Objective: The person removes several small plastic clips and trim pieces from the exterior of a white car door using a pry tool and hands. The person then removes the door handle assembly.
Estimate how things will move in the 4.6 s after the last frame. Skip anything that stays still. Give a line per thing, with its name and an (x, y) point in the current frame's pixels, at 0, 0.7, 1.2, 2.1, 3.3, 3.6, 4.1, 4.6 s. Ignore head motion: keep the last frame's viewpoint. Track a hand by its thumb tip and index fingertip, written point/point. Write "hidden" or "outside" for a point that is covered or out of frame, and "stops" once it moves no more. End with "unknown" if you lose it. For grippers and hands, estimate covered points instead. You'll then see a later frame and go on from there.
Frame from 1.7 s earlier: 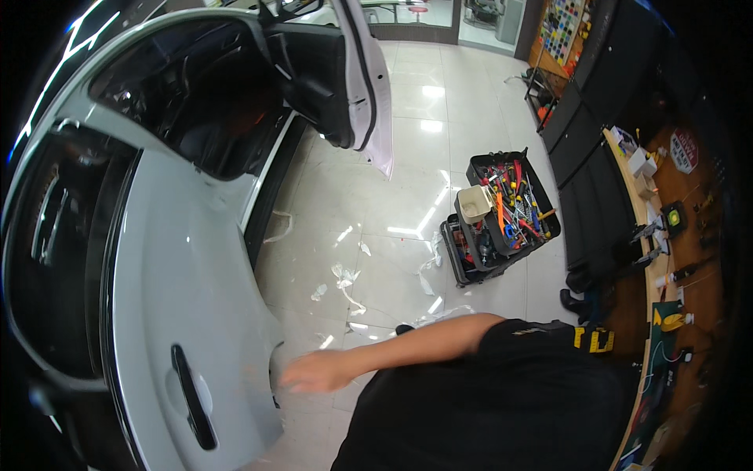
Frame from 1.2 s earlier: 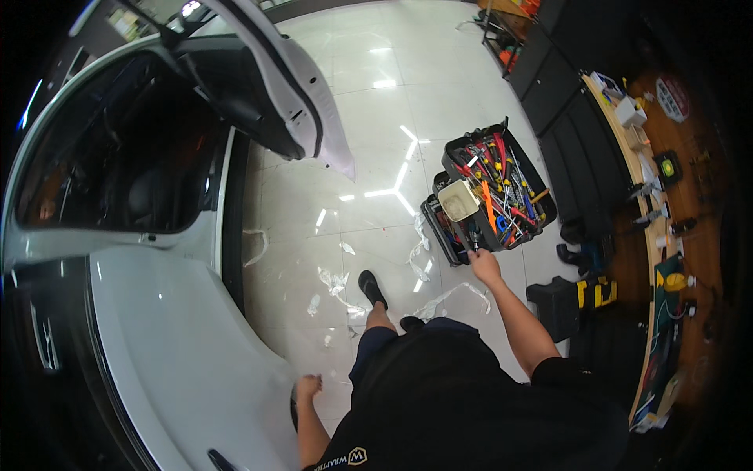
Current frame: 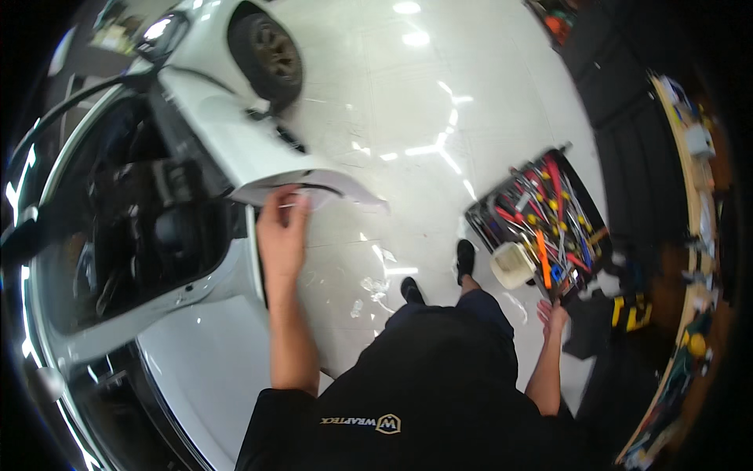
white front car door: (229, 147) (241, 149) (240, 146) (232, 140) (242, 138) (240, 136) (250, 143) (220, 144)
black and yellow screwdriver: hidden (556, 177) (556, 177) (592, 157) (355, 250) (346, 238) (347, 226) (347, 218)
left hand: (300, 198)/(296, 192) (256, 178)/(279, 191) (256, 177)/(281, 190) (266, 177)/(291, 188) (304, 191)/(322, 174) (305, 188)/(318, 167) (305, 182)/(323, 183) (319, 189)/(328, 189)
right hand: (557, 297)/(547, 299) (575, 231)/(575, 237) (553, 200)/(550, 196) (580, 159)/(589, 152) (369, 276)/(360, 247) (352, 259)/(350, 233) (351, 233)/(337, 240) (363, 246)/(372, 237)

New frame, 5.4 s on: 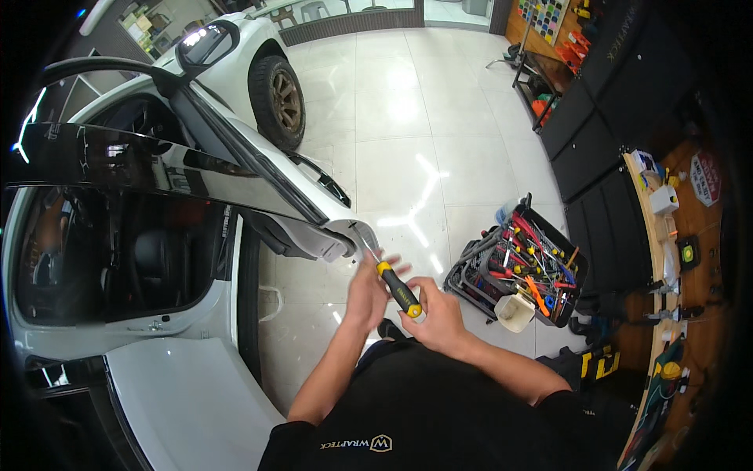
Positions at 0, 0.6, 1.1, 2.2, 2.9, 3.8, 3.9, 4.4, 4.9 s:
white front car door: (265, 177) (278, 183) (279, 182) (282, 188) (284, 177) (278, 179) stops
black and yellow screwdriver: (392, 280) (386, 280) (390, 283) (382, 282) (383, 282) (460, 288) (482, 278) (514, 282) hidden
small black handle end cap: (344, 199) (332, 183) (341, 197) (342, 197) (343, 198) (546, 264) (544, 266) (517, 322) hidden
left hand: (372, 249)/(385, 249) (381, 286)/(387, 271) (393, 282)/(384, 275) (372, 278)/(382, 274) (368, 279)/(381, 269) (464, 296)/(459, 290) (483, 287)/(477, 278) (512, 290)/(506, 270) (343, 286)/(346, 283)
right hand: (407, 312)/(412, 286) (332, 186)/(345, 196) (330, 188)/(349, 199) (324, 185)/(344, 200) (326, 186)/(344, 201) (535, 264)/(543, 270) (533, 266)/(540, 269) (510, 326)/(515, 324) (503, 287)/(501, 289)

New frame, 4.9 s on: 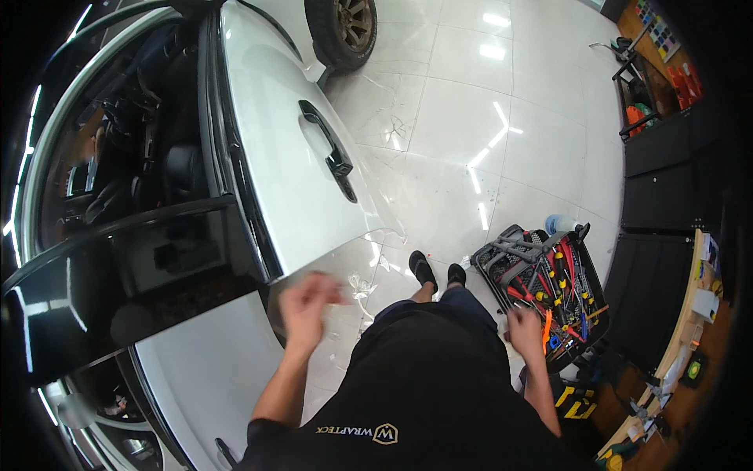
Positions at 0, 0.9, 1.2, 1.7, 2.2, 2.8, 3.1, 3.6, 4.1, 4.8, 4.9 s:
white front car door: (277, 153) (278, 168) (290, 177) (296, 179) (303, 179) (303, 179) (297, 177) (290, 178) (282, 169) (242, 180) (239, 183)
glossy black door handle: (326, 135) (322, 129) (322, 129) (321, 130) (329, 128) (333, 127) (330, 128) (328, 130) (332, 131) (293, 157) (290, 156)
left hand: (327, 284)/(334, 279) (246, 259)/(226, 236) (293, 294)/(302, 271) (304, 293)/(327, 275) (302, 299)/(319, 279) (272, 301)/(278, 281) (276, 289)/(290, 262) (273, 291)/(286, 253) (266, 278)/(294, 249) (211, 308)/(201, 318) (205, 308)/(197, 318)
right hand: (510, 316)/(509, 315) (328, 152)/(332, 124) (332, 150)/(330, 120) (332, 150)/(331, 119) (340, 148)/(338, 122) (340, 151)/(339, 124) (338, 150)/(335, 120) (336, 149)/(328, 119) (338, 150)/(332, 122) (298, 182)/(307, 146) (296, 182)/(305, 147)

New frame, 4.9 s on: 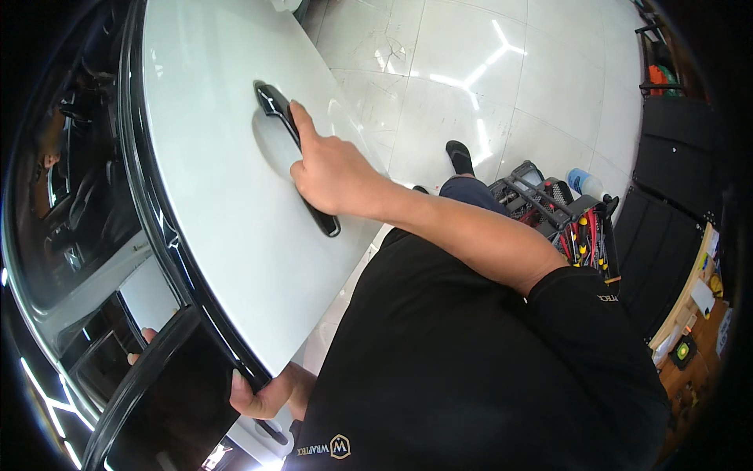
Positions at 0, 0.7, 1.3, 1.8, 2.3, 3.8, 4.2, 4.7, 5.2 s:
white front car door: (227, 177) (232, 202) (230, 200) (229, 199) (222, 211) (260, 174) (256, 176) (249, 154) (258, 157)
glossy black door handle: (291, 130) (302, 116) (296, 121) (283, 136) (276, 143) (294, 139) (292, 148) (290, 154) (297, 142)
left hand: (236, 360)/(231, 372) (242, 354)/(241, 365) (243, 353)/(238, 372) (220, 414)/(200, 406) (259, 295)/(250, 280) (339, 164)/(316, 203) (337, 177)/(313, 209) (334, 186)/(314, 222) (339, 184)/(317, 214)
right hand: (306, 167)/(309, 110) (315, 151)/(308, 98) (315, 160)/(309, 105) (300, 165)/(297, 110) (285, 169)/(285, 113) (323, 142)/(312, 130) (318, 169)/(300, 173) (319, 179)/(306, 180) (321, 166)/(308, 170)

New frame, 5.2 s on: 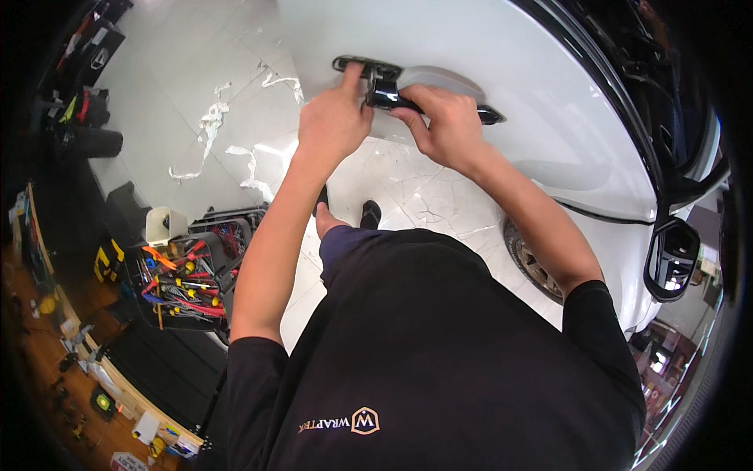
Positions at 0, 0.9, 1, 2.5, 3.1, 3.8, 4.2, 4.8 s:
white front car door: (453, 71) (464, 78) (464, 78) (465, 44) (462, 46) (458, 51) (460, 47) (463, 42)
glossy black door handle: (433, 106) (432, 97) (432, 97) (437, 77) (435, 89) (435, 97) (434, 86) (436, 88)
left hand: (367, 105)/(357, 67) (373, 100)/(368, 60) (373, 101)/(368, 61) (366, 88)/(361, 47) (357, 97)/(350, 59) (352, 97)/(352, 60) (355, 94)/(354, 58) (350, 89)/(351, 53)
right hand: (397, 108)/(403, 96) (378, 103)/(410, 97) (379, 104)/(410, 98) (400, 83)/(415, 78) (378, 96)/(405, 86) (390, 105)/(415, 97) (382, 92)/(403, 84) (390, 91)/(413, 90)

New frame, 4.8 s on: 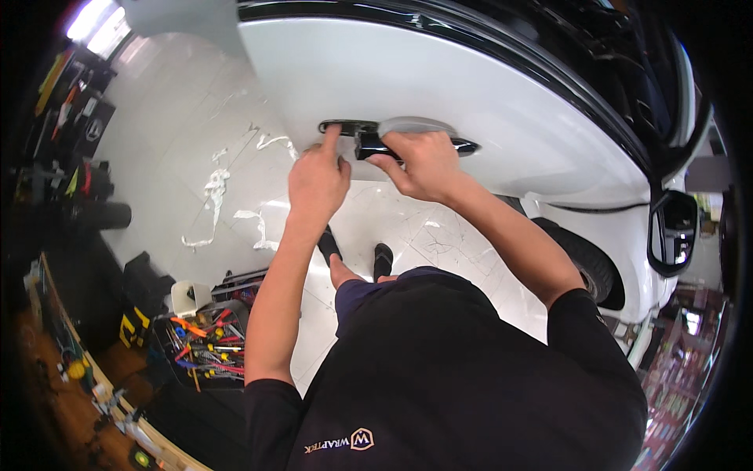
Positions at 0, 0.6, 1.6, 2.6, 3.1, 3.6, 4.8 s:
white front car door: (429, 94) (419, 87) (431, 89) (417, 99) (418, 82) (417, 87) (371, 164)
glossy black door handle: (414, 146) (405, 136) (415, 149) (408, 163) (410, 143) (406, 147) (377, 130)
left hand: (339, 160)/(332, 125) (284, 133)/(280, 113) (289, 78)/(311, 49) (342, 148)/(329, 106) (341, 131)/(332, 102) (340, 129)/(332, 98) (334, 117)/(326, 94)
right hand: (373, 160)/(393, 154) (381, 154)/(399, 143) (425, 164)/(427, 146) (364, 175)/(393, 171) (357, 146)/(382, 150) (354, 142)/(378, 145) (363, 135)/(383, 141)

